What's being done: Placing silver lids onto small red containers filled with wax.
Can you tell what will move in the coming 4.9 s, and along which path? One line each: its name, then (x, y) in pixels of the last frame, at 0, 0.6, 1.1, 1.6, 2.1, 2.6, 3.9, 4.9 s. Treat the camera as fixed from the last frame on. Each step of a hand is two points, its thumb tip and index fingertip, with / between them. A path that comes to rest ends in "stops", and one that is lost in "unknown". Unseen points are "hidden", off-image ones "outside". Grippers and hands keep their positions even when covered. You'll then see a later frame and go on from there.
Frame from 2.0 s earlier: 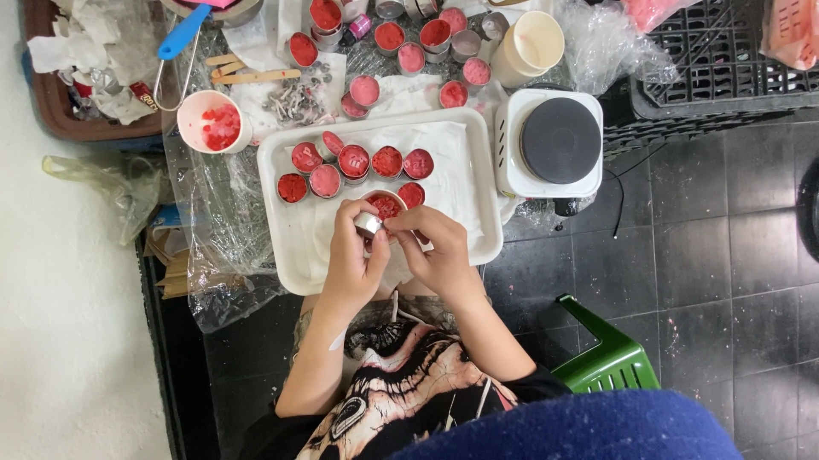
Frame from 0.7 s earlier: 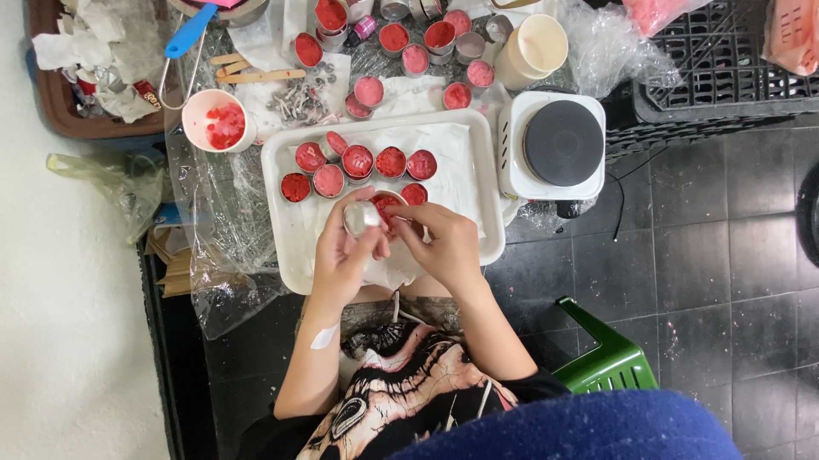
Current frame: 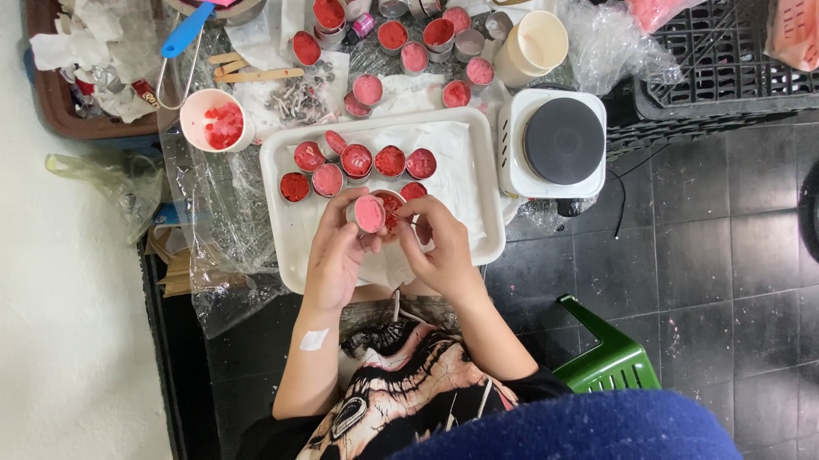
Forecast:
pink wax tealight in silver tin: (367, 213) (366, 219) (367, 223) (368, 221) (371, 222) (372, 209) (376, 219) (385, 212)
left hand: (349, 223)/(363, 192) (336, 210)/(368, 203) (363, 225)/(374, 210) (365, 226)/(367, 207) (367, 228)/(372, 207) (376, 231)/(368, 185) (385, 234)/(362, 200) (390, 235)/(370, 186)
right hand: (402, 225)/(405, 211) (397, 235)/(398, 229) (395, 235)/(394, 226) (394, 232)/(393, 225) (399, 221)/(399, 212) (396, 220)/(396, 208) (383, 236)/(384, 196) (395, 229)/(397, 200)

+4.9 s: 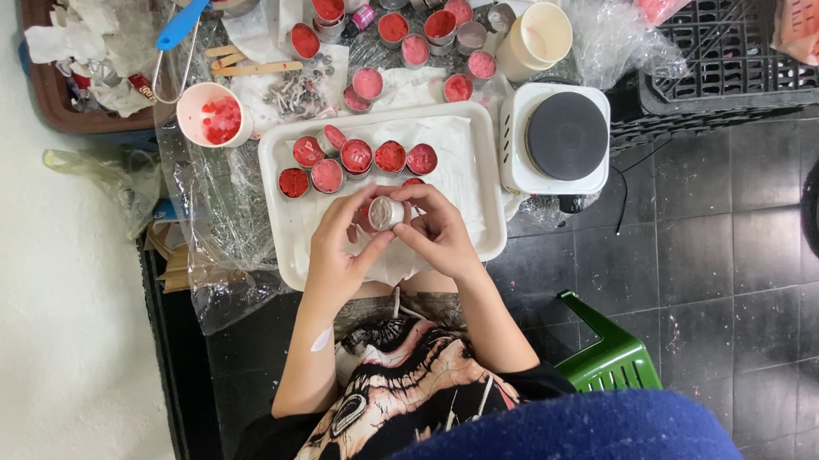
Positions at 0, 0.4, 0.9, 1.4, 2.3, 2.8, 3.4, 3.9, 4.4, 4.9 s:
pink wax tealight in silver tin: (386, 213) (374, 209) (304, 212) (341, 220) stops
pink wax tealight in silver tin: (367, 83) (367, 83) (367, 83) (367, 83) (375, 95) (381, 202) (391, 215) (385, 208) (391, 206) (398, 208)
left hand: (392, 234)/(371, 183) (380, 227)/(366, 193) (324, 221)/(303, 189) (352, 234)/(338, 196) (383, 107)/(382, 70) (382, 212)/(380, 176) (373, 227)/(390, 178) (347, 190)/(395, 188) (354, 193)/(394, 187) (366, 199)/(397, 187)
right hand: (396, 227)/(398, 197) (402, 209)/(400, 199) (391, 210)/(396, 204) (393, 210)/(392, 195) (416, 208)/(419, 195) (423, 224)/(422, 216) (418, 230)/(413, 222) (413, 231)/(406, 221) stops

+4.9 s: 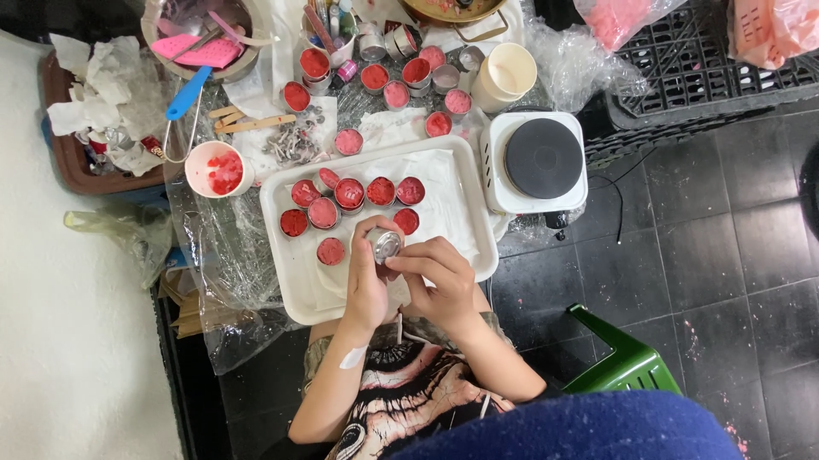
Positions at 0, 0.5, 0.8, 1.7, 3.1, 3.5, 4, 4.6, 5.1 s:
pink wax tealight in silver tin: (386, 247) (372, 235) (356, 236) (368, 239) (415, 274) (380, 251) (386, 256) (389, 252) (376, 242)
left hand: (360, 241)/(389, 227) (346, 232)/(374, 215) (329, 234)/(355, 216) (368, 254)/(358, 216) (413, 294)/(414, 260) (385, 272)/(381, 250) (395, 279)/(382, 237) (396, 269)/(389, 239) (386, 262)/(369, 225)
right hand: (403, 263)/(393, 257) (409, 250)/(406, 242) (408, 259)/(390, 248) (405, 257)/(404, 238) (401, 259)/(396, 241) (405, 251)/(403, 239) (403, 246)/(399, 238) (410, 245)/(404, 239) (397, 258)/(392, 253)

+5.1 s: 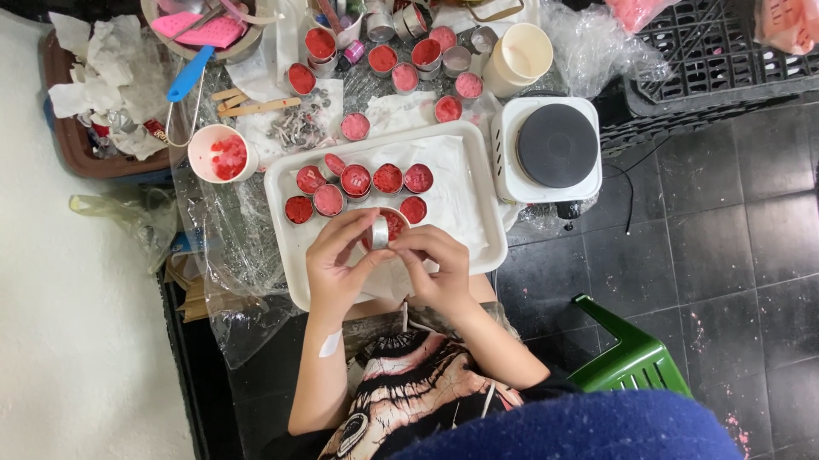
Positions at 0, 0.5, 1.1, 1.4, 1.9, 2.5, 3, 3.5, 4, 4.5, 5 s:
right hand: (401, 248)/(395, 243) (408, 235)/(404, 227) (407, 244)/(401, 236) (401, 243)/(398, 236) (402, 239)/(398, 231) (410, 246)/(408, 240) (405, 249)/(403, 241) (414, 233)/(410, 224) (401, 243)/(394, 231) (400, 245)/(400, 234) (399, 247)/(403, 240)

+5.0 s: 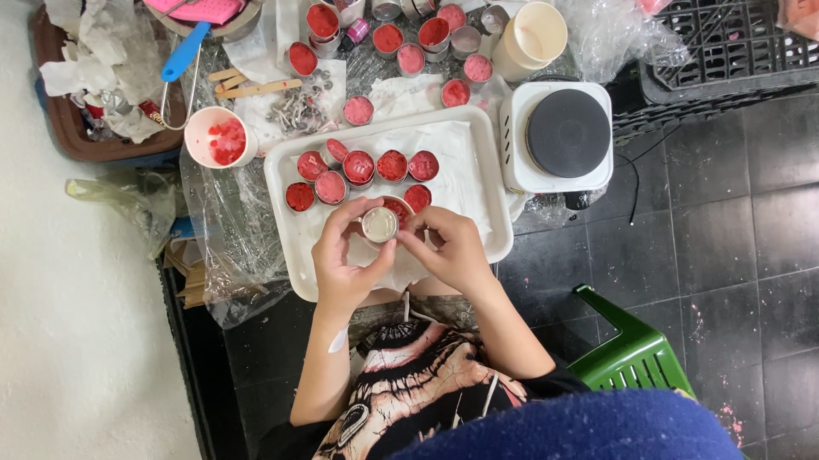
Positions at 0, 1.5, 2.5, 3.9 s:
pink wax tealight in silver tin: (380, 225) (374, 230) (388, 246) (388, 233)
left hand: (393, 241)/(364, 199) (353, 233)/(356, 189) (360, 234)/(398, 222) (392, 251)/(379, 216)
right hand: (404, 234)/(409, 228) (416, 228)/(413, 211) (409, 234)/(400, 226) (415, 228)/(409, 222)

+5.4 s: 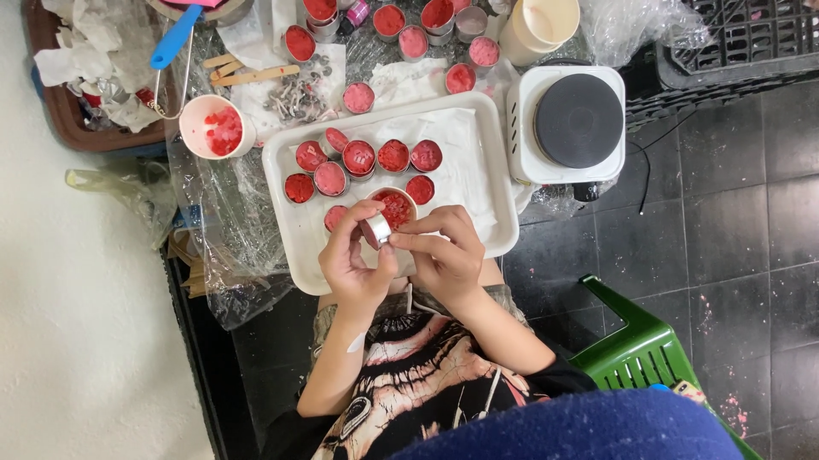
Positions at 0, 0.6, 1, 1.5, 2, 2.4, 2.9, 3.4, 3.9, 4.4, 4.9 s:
pink wax tealight in silver tin: (375, 231) (388, 235) (361, 226) (335, 214) (332, 215) (358, 220) (369, 214) (357, 217) (364, 225) (370, 225) (371, 231)
left hand: (390, 242)/(370, 209) (402, 247)/(384, 213) (370, 240)/(358, 204) (311, 221)/(344, 182) (307, 216)/(347, 187) (330, 225)/(372, 194) (342, 223)/(377, 186) (338, 230)/(359, 188) (375, 244)/(349, 196) (356, 244)/(364, 195) (353, 248)/(366, 201)
right hand: (408, 239)/(394, 235) (410, 217)/(410, 213) (412, 218)/(410, 209) (396, 220)/(400, 209) (403, 216)/(394, 200) (391, 228)/(376, 224) (370, 254)/(369, 242) (380, 241)/(385, 233) (403, 225)/(399, 209) (408, 250)/(411, 204) (407, 230)/(408, 217)

